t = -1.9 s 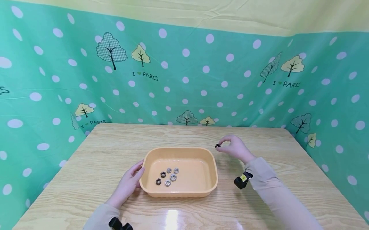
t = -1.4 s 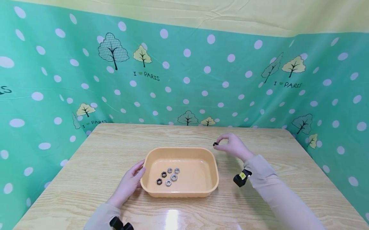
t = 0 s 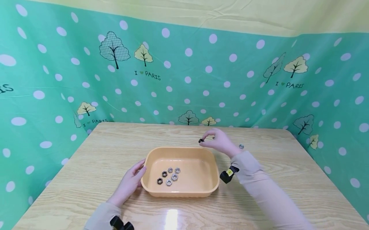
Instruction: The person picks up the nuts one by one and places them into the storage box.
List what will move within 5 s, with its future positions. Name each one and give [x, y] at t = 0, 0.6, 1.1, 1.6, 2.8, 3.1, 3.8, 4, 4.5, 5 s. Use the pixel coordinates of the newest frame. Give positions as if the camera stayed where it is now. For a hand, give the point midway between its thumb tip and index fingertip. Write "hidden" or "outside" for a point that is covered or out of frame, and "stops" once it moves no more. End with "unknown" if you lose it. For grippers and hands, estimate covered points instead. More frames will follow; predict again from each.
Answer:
black hex nut: [201, 141] [193, 141] [187, 142] [180, 146] [175, 162] [175, 164] [180, 171] stops
right hand: [199, 143] [191, 144] [184, 145] [178, 149] [172, 165] [173, 168] [178, 175] [179, 175] stops

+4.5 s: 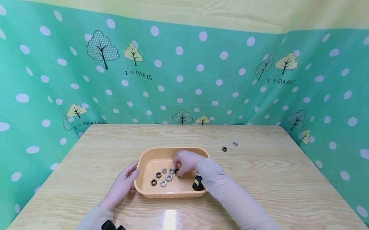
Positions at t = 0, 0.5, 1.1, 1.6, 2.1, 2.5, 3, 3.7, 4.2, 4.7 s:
right hand: [176, 175] [176, 175] [177, 175] [177, 176] [175, 174] [172, 169] [172, 165] [182, 157] [194, 153] [205, 156]

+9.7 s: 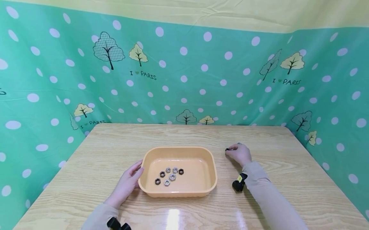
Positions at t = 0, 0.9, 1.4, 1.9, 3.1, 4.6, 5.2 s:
black hex nut: [227, 149] [225, 148] [222, 147] [220, 148] [217, 145] [205, 141] [196, 139]
right hand: [227, 152] [224, 149] [221, 149] [219, 150] [215, 147] [203, 142] [193, 140]

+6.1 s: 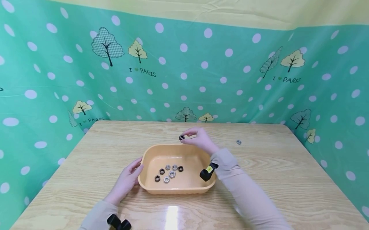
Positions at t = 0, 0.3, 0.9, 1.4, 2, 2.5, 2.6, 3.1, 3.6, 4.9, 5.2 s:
black hex nut: [182, 137] [176, 145] [170, 156] [167, 164] [172, 171] [178, 174] [178, 175] [178, 178] stops
right hand: [179, 139] [174, 147] [168, 159] [164, 168] [170, 174] [176, 179] [176, 179] [176, 180] [177, 182] [176, 181] [176, 174]

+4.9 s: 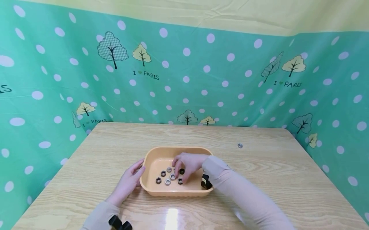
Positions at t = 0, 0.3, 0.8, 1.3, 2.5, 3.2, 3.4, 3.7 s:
right hand: [178, 183] [178, 176] [175, 170] [176, 166] [199, 153] [212, 161] [216, 160] [224, 159]

